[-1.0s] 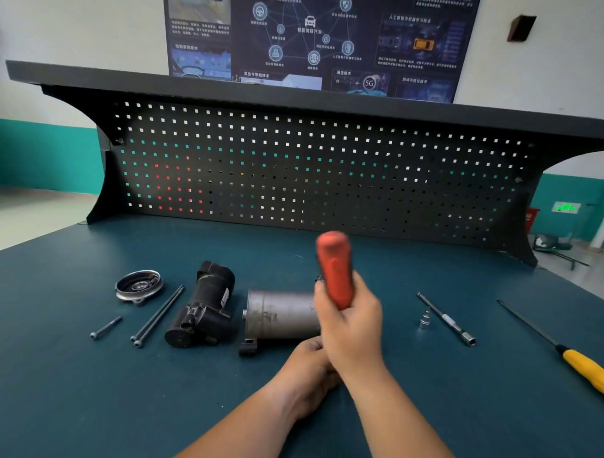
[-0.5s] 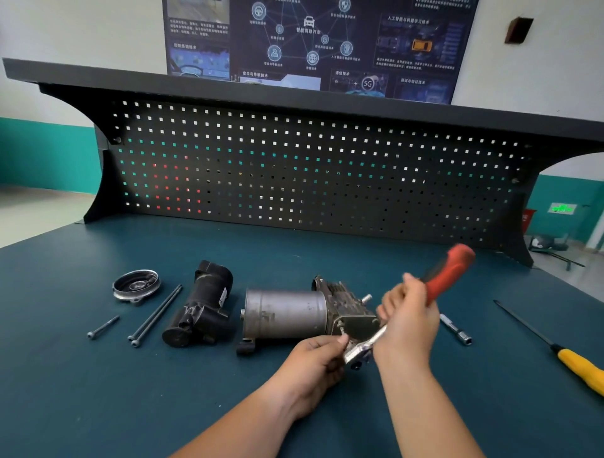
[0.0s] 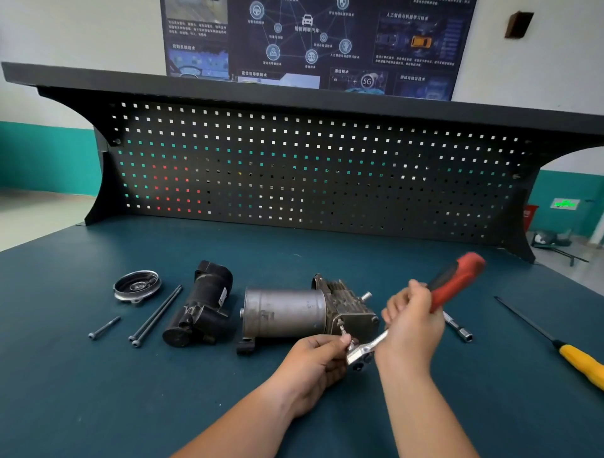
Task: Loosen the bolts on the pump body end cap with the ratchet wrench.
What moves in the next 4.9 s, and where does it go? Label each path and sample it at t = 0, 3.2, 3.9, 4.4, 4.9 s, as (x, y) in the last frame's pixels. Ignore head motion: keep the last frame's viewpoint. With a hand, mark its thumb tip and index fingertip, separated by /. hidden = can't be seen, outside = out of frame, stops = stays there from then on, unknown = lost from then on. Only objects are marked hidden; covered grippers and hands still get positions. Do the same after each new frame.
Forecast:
red-handled ratchet wrench: (415, 311) (421, 328) (415, 346) (416, 349) (427, 330)
short silver bolt: (341, 324) (340, 324) (339, 323) (338, 340) (336, 339)
left hand: (353, 337)/(359, 347) (349, 343)/(355, 350) (343, 332)/(357, 338) (339, 334)/(352, 338) (337, 332)/(351, 339)
right hand: (406, 282)/(411, 297) (408, 303)/(410, 320) (424, 317)/(422, 332) (417, 318)/(418, 336) (408, 298)/(410, 305)

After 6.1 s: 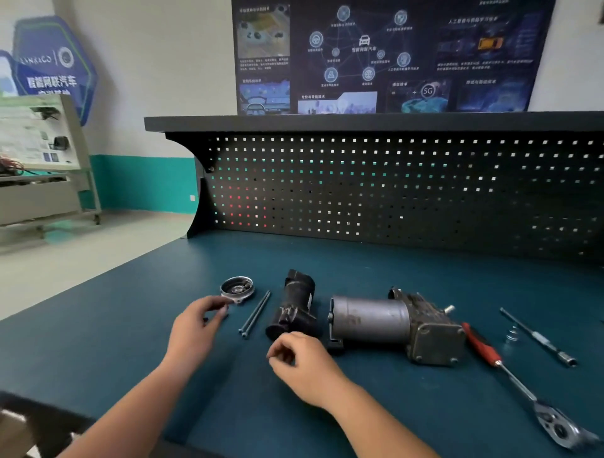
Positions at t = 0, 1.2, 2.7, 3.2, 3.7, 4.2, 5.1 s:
red-handled ratchet wrench: (510, 375) (510, 375) outside (602, 369) (602, 373) (599, 379) (575, 346)
silver end cap bolt: (460, 331) (460, 331) (460, 331) (482, 358) (479, 359) (477, 354) (475, 352)
left hand: (226, 309)/(232, 302) (334, 327)/(343, 307) (476, 372)/(476, 334) (478, 368)/(476, 351) (475, 366)/(478, 349) (464, 356)/(468, 351) (490, 361)/(494, 379)
right hand: (271, 359)/(266, 360) (353, 316)/(346, 318) outside/(583, 373) outside/(576, 379) outside/(569, 378) (589, 364)/(560, 380) (559, 327)/(547, 351)

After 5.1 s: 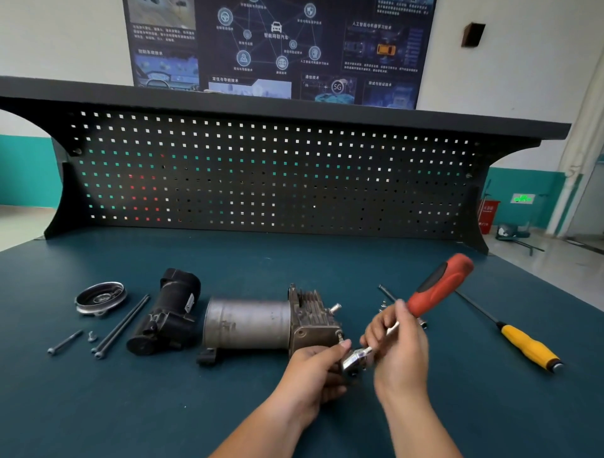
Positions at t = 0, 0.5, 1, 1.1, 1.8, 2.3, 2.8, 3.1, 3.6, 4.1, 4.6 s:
red-handled ratchet wrench: (406, 316) (411, 362) (418, 344) (417, 331) (413, 327) (418, 338) (346, 298) (366, 299) (416, 349) (330, 298) (359, 310)
left hand: (352, 339)/(353, 355) (352, 343)/(349, 363) (355, 342)/(355, 359) (353, 343)/(358, 360) (351, 344)/(348, 355) (350, 345)/(356, 357) (348, 347)/(352, 354) (348, 349)/(355, 354) (349, 344)/(352, 354) (350, 354)/(357, 356) (349, 356)/(351, 357)
right hand: (401, 300)/(390, 323) (447, 329)/(429, 350) (445, 305)/(429, 328) (437, 289)/(424, 315) (428, 284)/(416, 313) (444, 299)/(427, 324) (316, 263)/(334, 293) (340, 261)/(355, 291) (445, 310)/(427, 332) (292, 270)/(310, 293) (326, 277)/(335, 298)

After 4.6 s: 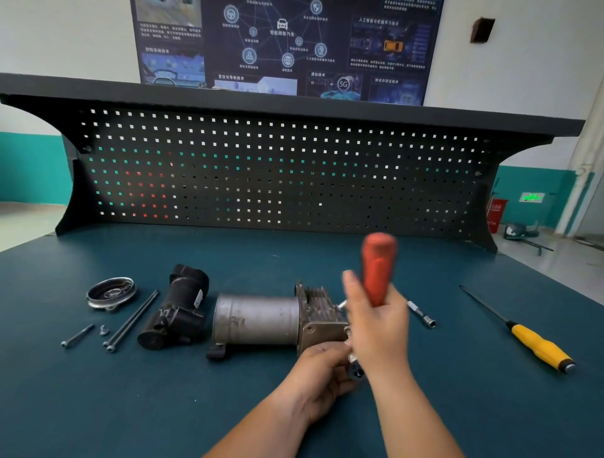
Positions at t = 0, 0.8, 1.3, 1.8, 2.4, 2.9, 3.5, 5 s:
red-handled ratchet wrench: (371, 306) (372, 285) (364, 296) (422, 350) (370, 294) (387, 302) (421, 320) (398, 294)
left hand: (358, 353)/(361, 353) (363, 339)/(371, 353) (361, 351)/(366, 352) (361, 337)/(368, 348) (358, 340)/(365, 351) (358, 343)/(365, 355) (355, 339)/(361, 349) (354, 338)/(362, 340)
right hand: (337, 273)/(346, 294) (342, 248)/(355, 270) (325, 263)/(343, 288) (458, 317)/(439, 338) (339, 257)/(356, 281) (362, 260)/(373, 292) (435, 279)/(422, 305) (388, 249)/(389, 275)

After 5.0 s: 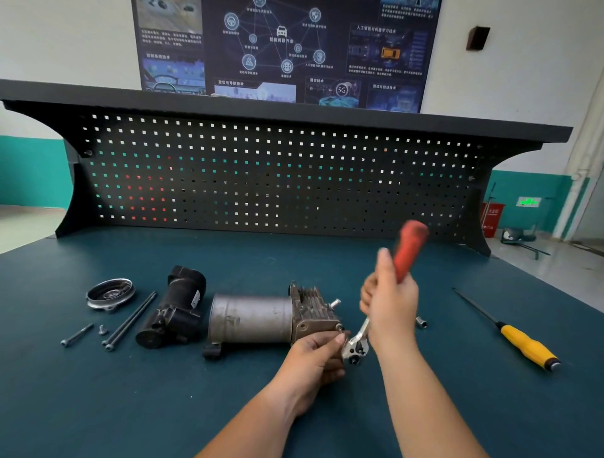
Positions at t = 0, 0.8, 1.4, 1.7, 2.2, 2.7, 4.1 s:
red-handled ratchet wrench: (386, 294) (389, 302) (397, 304) (318, 303) (373, 295) (412, 328) (417, 336)
left hand: (345, 337)/(353, 339) (346, 337)/(346, 345) (348, 335)/(355, 347) (348, 352)/(352, 347) (345, 338)/(348, 346) (350, 341)/(356, 347) (351, 342)/(352, 350)
right hand: (377, 250)/(377, 276) (383, 263)/(382, 288) (400, 259)/(396, 286) (282, 282)/(299, 300) (353, 256)/(362, 284) (433, 287)/(417, 310) (430, 299)/(423, 323)

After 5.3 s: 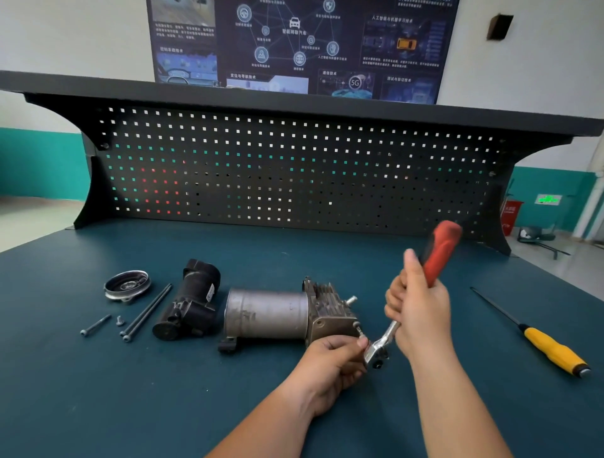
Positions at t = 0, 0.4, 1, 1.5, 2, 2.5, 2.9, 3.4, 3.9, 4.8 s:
red-handled ratchet wrench: (412, 297) (423, 304) (432, 321) (434, 349) (402, 291) (397, 297) (430, 334) (398, 290) (349, 296) (415, 299)
left hand: (367, 339)/(365, 349) (368, 339)/(368, 348) (368, 338)/(364, 348) (365, 335)/(365, 349) (365, 334)/(369, 346) (365, 337)/(369, 343) (364, 337)/(369, 344) (361, 333)/(374, 337) (362, 347)/(372, 347) (365, 335)/(369, 342)
right hand: (403, 251)/(409, 284) (426, 258)/(424, 293) (451, 276)/(438, 304) (466, 316)/(447, 337) (384, 251)/(393, 279) (375, 268)/(386, 288) (440, 296)/(423, 318) (364, 270)/(379, 296) (325, 289)/(344, 311) (462, 270)/(404, 307)

